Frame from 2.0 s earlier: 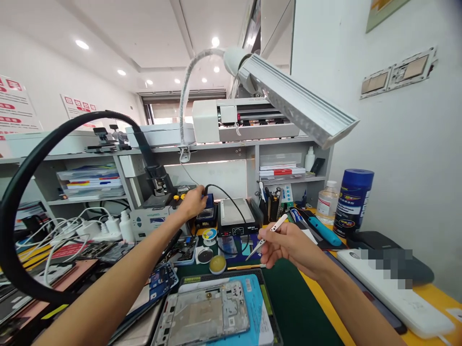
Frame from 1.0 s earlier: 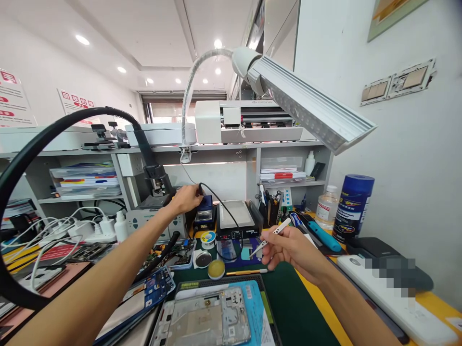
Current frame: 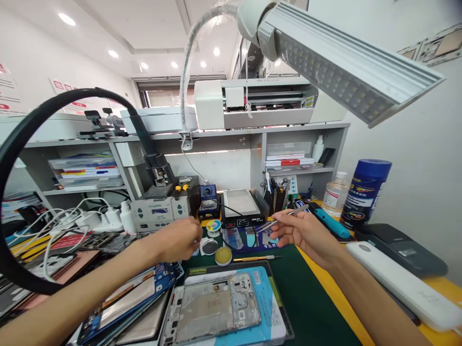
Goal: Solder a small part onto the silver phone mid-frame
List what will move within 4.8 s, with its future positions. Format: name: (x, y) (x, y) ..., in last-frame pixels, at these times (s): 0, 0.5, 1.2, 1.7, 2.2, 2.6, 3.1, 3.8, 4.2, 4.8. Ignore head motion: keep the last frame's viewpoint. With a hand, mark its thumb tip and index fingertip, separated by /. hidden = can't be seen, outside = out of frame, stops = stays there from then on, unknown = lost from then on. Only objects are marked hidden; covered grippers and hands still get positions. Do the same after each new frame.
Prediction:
metal tweezers: (282, 219) (279, 221) (279, 220) (277, 224) (275, 225) (269, 229) (260, 228) outside (197, 306) (148, 344)
white cleaning cloth: (204, 245) hidden hidden (205, 242) (197, 260) (201, 260) (195, 262) outside hidden hidden
small round tin with dark contents: (210, 247) (215, 244) (229, 240) stops
left hand: (200, 243)/(201, 235) (215, 250)/(218, 240) (213, 256)/(214, 246) (202, 246)/(200, 240) (195, 255)/(195, 247) (206, 254)/(206, 245) (195, 239)/(194, 250) (139, 286)/(152, 294) outside outside
right hand: (272, 215)/(274, 220) (269, 215)/(272, 221) (270, 215)/(272, 221) (265, 220)/(266, 225) (263, 222)/(264, 229) (261, 224)/(263, 230) (260, 218)/(255, 226) outside outside/(171, 332) outside

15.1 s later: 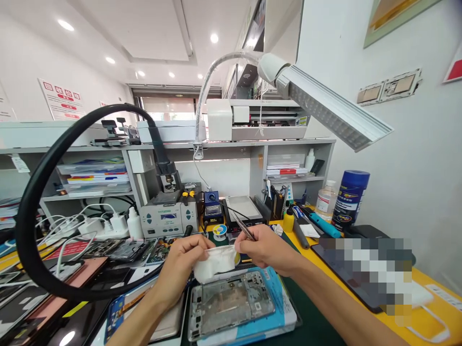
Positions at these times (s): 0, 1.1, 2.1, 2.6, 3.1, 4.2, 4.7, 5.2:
metal tweezers: (245, 229) (238, 238) (237, 235) (240, 233) (245, 229) (234, 247) (231, 248) (232, 255)
white cleaning cloth: (215, 262) (220, 279) (216, 283) (213, 273) (199, 253) hidden hidden hidden
left hand: (209, 253)/(204, 263) (213, 261)/(207, 271) (219, 250)/(214, 268) (215, 244)/(213, 260) (206, 234)/(200, 233) (230, 242)/(230, 246) (227, 240)/(227, 247) (225, 241)/(225, 252)
right hand: (230, 247)/(239, 252) (230, 255)/(240, 256) (223, 248)/(232, 256) (228, 242)/(234, 253) (243, 230)/(235, 220) (230, 247)/(231, 250) (230, 250)/(228, 256) (229, 250)/(228, 262)

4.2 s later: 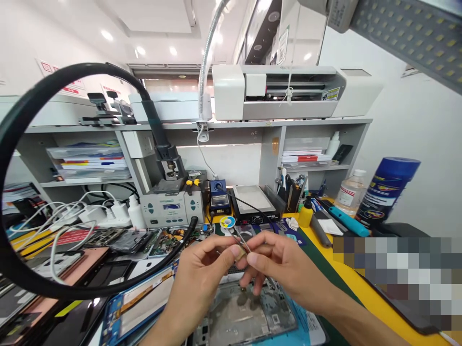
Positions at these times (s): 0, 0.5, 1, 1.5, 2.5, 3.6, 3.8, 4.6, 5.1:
black soldering iron: (218, 186) (218, 186) (218, 186) (218, 186) (217, 186) (267, 228) (274, 246) (288, 235) (293, 246)
metal tweezers: (248, 252) (245, 254) (246, 264) (249, 267) (163, 216) (196, 217) (214, 222) (230, 242) (242, 243)
left hand: (243, 247)/(243, 249) (240, 245)/(240, 252) (237, 246)/(237, 258) (225, 251)/(229, 239) (181, 231)/(178, 227) (214, 227)/(207, 237) (228, 230)/(221, 244) (245, 252)/(246, 257) (257, 256)/(258, 261)
right hand: (244, 254)/(244, 255) (243, 258)/(240, 263) (243, 259)/(241, 271) (237, 256)/(242, 268) (208, 184)/(214, 180) (272, 206)/(268, 214) (272, 226)/(281, 237) (280, 224)/(287, 235) (285, 231)/(298, 247)

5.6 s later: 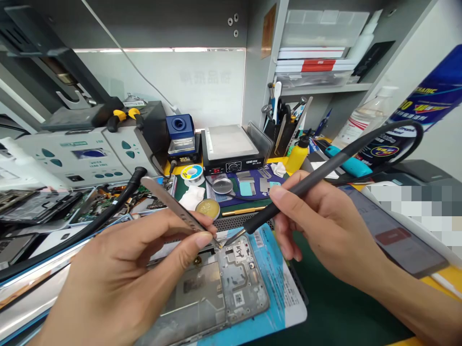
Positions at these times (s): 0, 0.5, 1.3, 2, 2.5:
metal tweezers: (180, 211) (179, 212) (179, 213) (185, 215) (186, 219)
left hand: (209, 232)/(212, 228) (207, 235)/(209, 230) (204, 238)/(209, 228) (209, 234)/(221, 233) (206, 237)/(220, 233)
right hand: (266, 186)/(288, 205) (259, 187)/(282, 207) (256, 193)/(281, 210) (256, 199)/(284, 211) (265, 187)/(283, 208)

